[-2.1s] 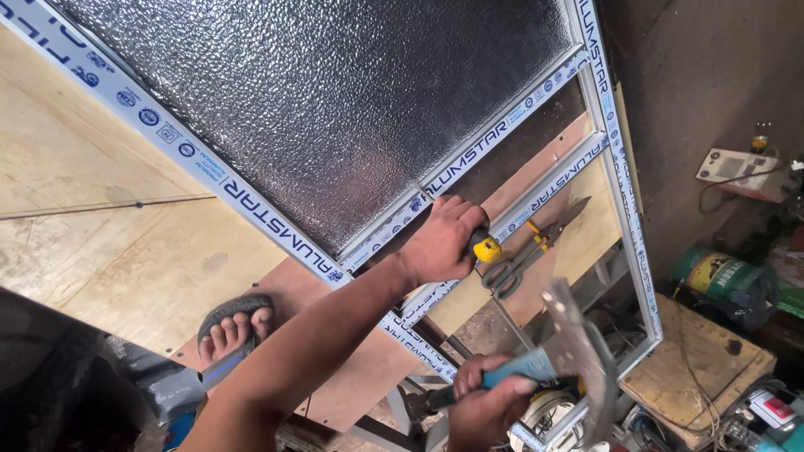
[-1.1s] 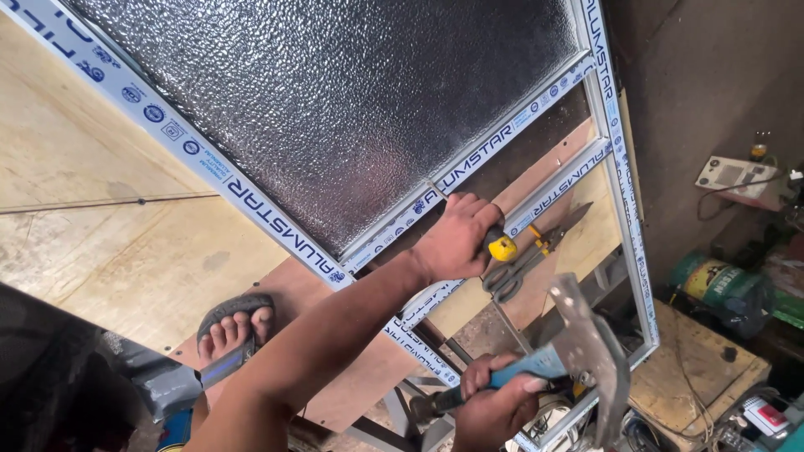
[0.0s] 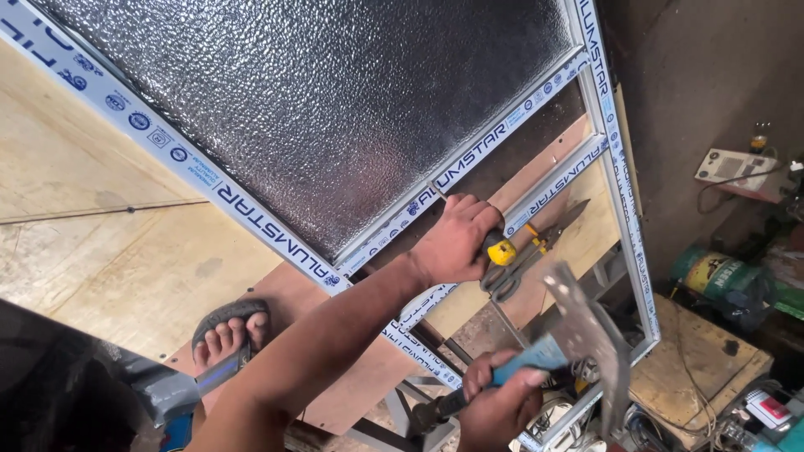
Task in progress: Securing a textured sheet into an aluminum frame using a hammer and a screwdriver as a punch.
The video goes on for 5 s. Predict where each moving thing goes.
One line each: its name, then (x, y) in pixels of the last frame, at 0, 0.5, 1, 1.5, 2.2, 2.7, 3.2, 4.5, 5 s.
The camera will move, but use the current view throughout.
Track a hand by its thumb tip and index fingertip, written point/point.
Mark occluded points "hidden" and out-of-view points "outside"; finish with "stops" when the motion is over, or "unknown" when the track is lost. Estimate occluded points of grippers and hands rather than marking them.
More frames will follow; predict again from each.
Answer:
claw hammer with blue handle: (540, 358) (535, 353) (557, 364) (546, 350) (555, 354) (552, 350) (571, 356) (530, 301) (534, 300)
yellow and black screwdriver: (481, 235) (483, 226) (484, 227) (489, 224) (490, 221) (490, 219) (493, 214) stops
left hand: (484, 249)/(495, 235) (486, 241)/(497, 228) (486, 243)/(498, 231) (491, 242)/(502, 228) (494, 235)/(503, 224) (491, 235)/(504, 223) (494, 230)/(507, 219) (496, 229)/(509, 214) (500, 226)/(511, 215)
right hand: (539, 368)/(490, 364) (521, 356)/(482, 356) (553, 374)/(501, 363) (542, 362)/(494, 359) (547, 361)/(502, 351) (546, 358)/(498, 350) (567, 368)/(513, 355) (538, 323)/(494, 330) (546, 326)/(496, 333)

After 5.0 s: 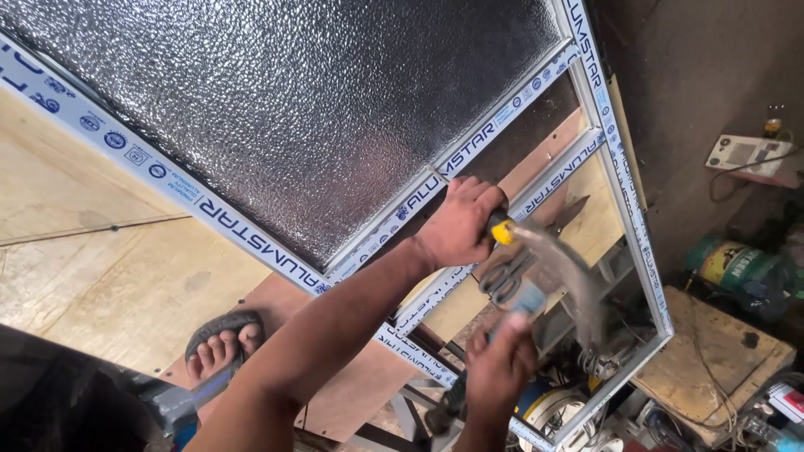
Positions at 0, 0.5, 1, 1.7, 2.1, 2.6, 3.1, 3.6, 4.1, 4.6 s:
claw hammer with blue handle: (524, 305) (544, 326) (578, 345) (576, 331) (560, 321) (582, 350) (540, 344) (512, 419) (480, 382) (532, 332)
yellow and black screwdriver: (484, 215) (491, 208) (495, 206) (496, 204) (500, 202) (488, 211) (474, 225) (405, 282) (511, 162) (503, 154)
left hand: (489, 229)/(499, 218) (496, 225)/(504, 212) (500, 221)/(511, 207) (508, 218)/(512, 206) (501, 218)/(514, 203) (491, 227)/(503, 211) (482, 245)/(495, 230) (392, 309)/(424, 290) (528, 180)/(534, 158) (508, 163)/(519, 152)
right hand: (535, 333)/(487, 340) (543, 337)/(493, 342) (582, 358)/(524, 349) (577, 344)/(521, 339) (557, 334)/(508, 337) (584, 363)/(527, 358) (539, 351)/(496, 363) (512, 446)/(468, 443) (481, 397)/(451, 414) (546, 341)/(493, 347)

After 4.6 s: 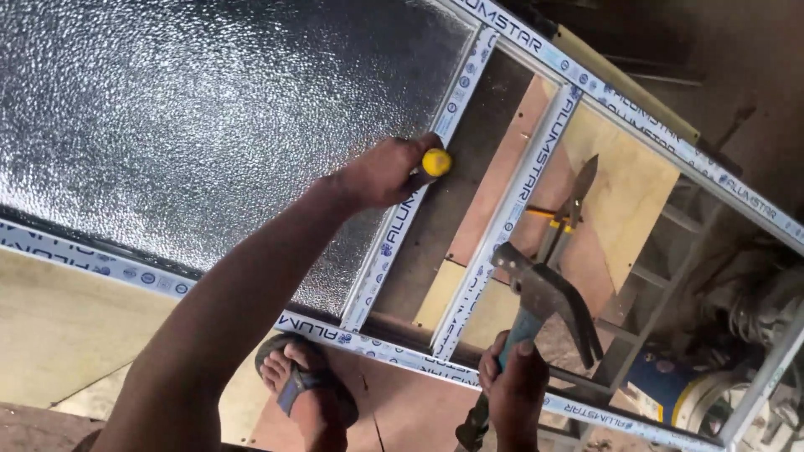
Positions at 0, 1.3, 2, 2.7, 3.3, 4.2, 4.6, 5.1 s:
claw hammer with blue handle: (523, 331) (552, 292) (552, 284) (525, 258) (514, 256) (539, 271) (517, 251) (507, 240)
yellow and black screwdriver: (423, 169) (449, 183) (461, 188) (453, 173) (453, 173) (459, 168) stops
left hand: (431, 175)/(439, 161) (457, 196)/(460, 181) (467, 199)/(469, 185) (458, 189)/(461, 173) (466, 185)/(466, 170) (467, 177)/(468, 166) stops
right hand: (531, 338)/(492, 356) (548, 301)/(514, 318) (554, 287)/(517, 314) (527, 273)/(502, 304) (512, 271)/(491, 302) (538, 283)/(504, 306) (511, 260)/(489, 292) (518, 266)/(490, 291)

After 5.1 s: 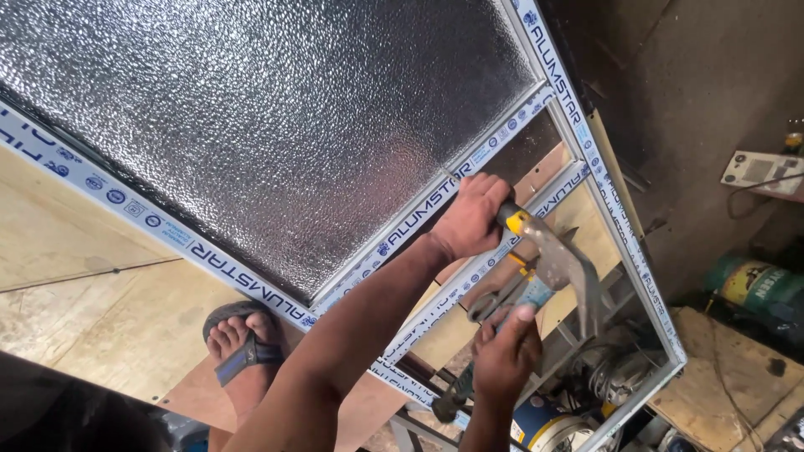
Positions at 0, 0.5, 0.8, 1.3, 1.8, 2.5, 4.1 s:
claw hammer with blue handle: (533, 298) (557, 322) (575, 334) (578, 326) (574, 320) (558, 288) (559, 277)
yellow and black screwdriver: (498, 207) (503, 209) (508, 206) (509, 205) (507, 201) (513, 198) (513, 192)
left hand: (500, 221)/(507, 211) (504, 218)/(513, 208) (512, 217)/(517, 209) (509, 217)/(519, 204) (508, 212)/(518, 202) (513, 207)/(522, 200) (510, 203)/(519, 196)
right hand: (540, 325)/(499, 335) (557, 332)/(508, 335) (577, 348)/(523, 341) (579, 342)/(525, 337) (574, 330)/(523, 331) (556, 304)/(513, 317) (554, 294)/(516, 308)

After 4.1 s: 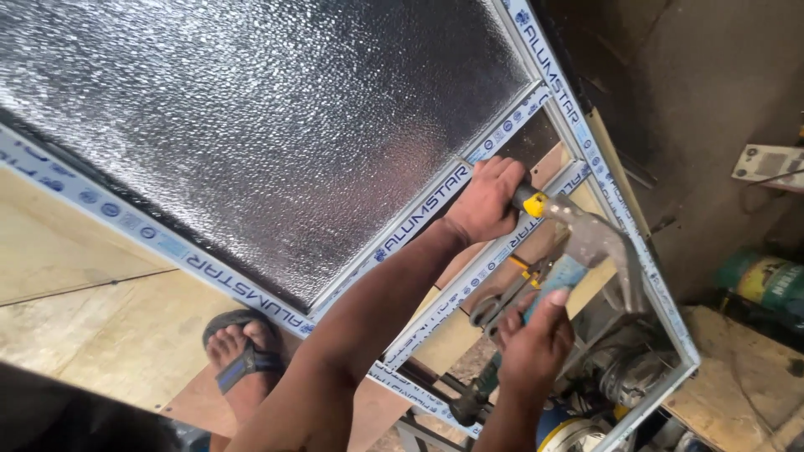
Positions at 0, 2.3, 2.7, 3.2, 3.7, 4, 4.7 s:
claw hammer with blue handle: (563, 277) outside (542, 347) (515, 229) (500, 220) (504, 215) (514, 257)
yellow and black screwdriver: (514, 191) outside (467, 440) (464, 90) (482, 75) (491, 90) (509, 220)
left hand: (511, 203)/(520, 195) outside outside/(495, 390) (483, 128)/(512, 96) (504, 107)/(530, 87) (500, 111)/(532, 86) (514, 241)/(534, 226)
right hand: (558, 296)/(520, 311) outside (540, 345)/(524, 321) (525, 220)/(495, 225) (499, 214)/(491, 224) (500, 212)/(491, 222) (507, 251)/(502, 257)

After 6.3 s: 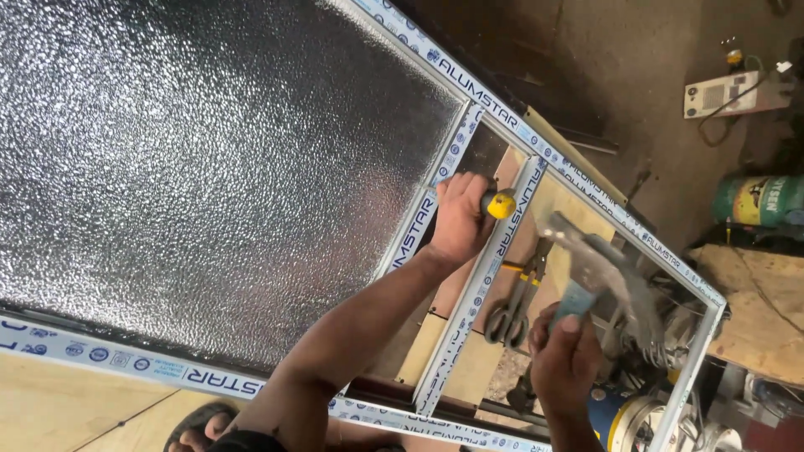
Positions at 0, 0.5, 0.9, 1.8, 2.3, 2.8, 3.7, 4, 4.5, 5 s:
claw hammer with blue handle: (572, 308) (549, 283) (596, 313) (555, 275) (557, 282) (564, 286) (603, 302) (565, 264) (553, 267) (572, 263)
left hand: (488, 205)/(491, 202) (494, 199)/(486, 205) (490, 210)/(492, 209) (488, 207)/(493, 199) (502, 198)/(499, 200) (490, 199)/(493, 190) (495, 199)/(499, 192) (493, 204)/(499, 197) (492, 200)/(500, 194) (501, 188)/(499, 185)
right hand: (569, 318)/(542, 327) (546, 300)/(527, 327) (599, 325)/(559, 332) (552, 292)/(531, 314) (552, 304)/(526, 320) (556, 298)/(529, 314) (594, 304)/(564, 315) (563, 287)/(541, 301) (550, 285)/(532, 312) (566, 282)/(541, 300)

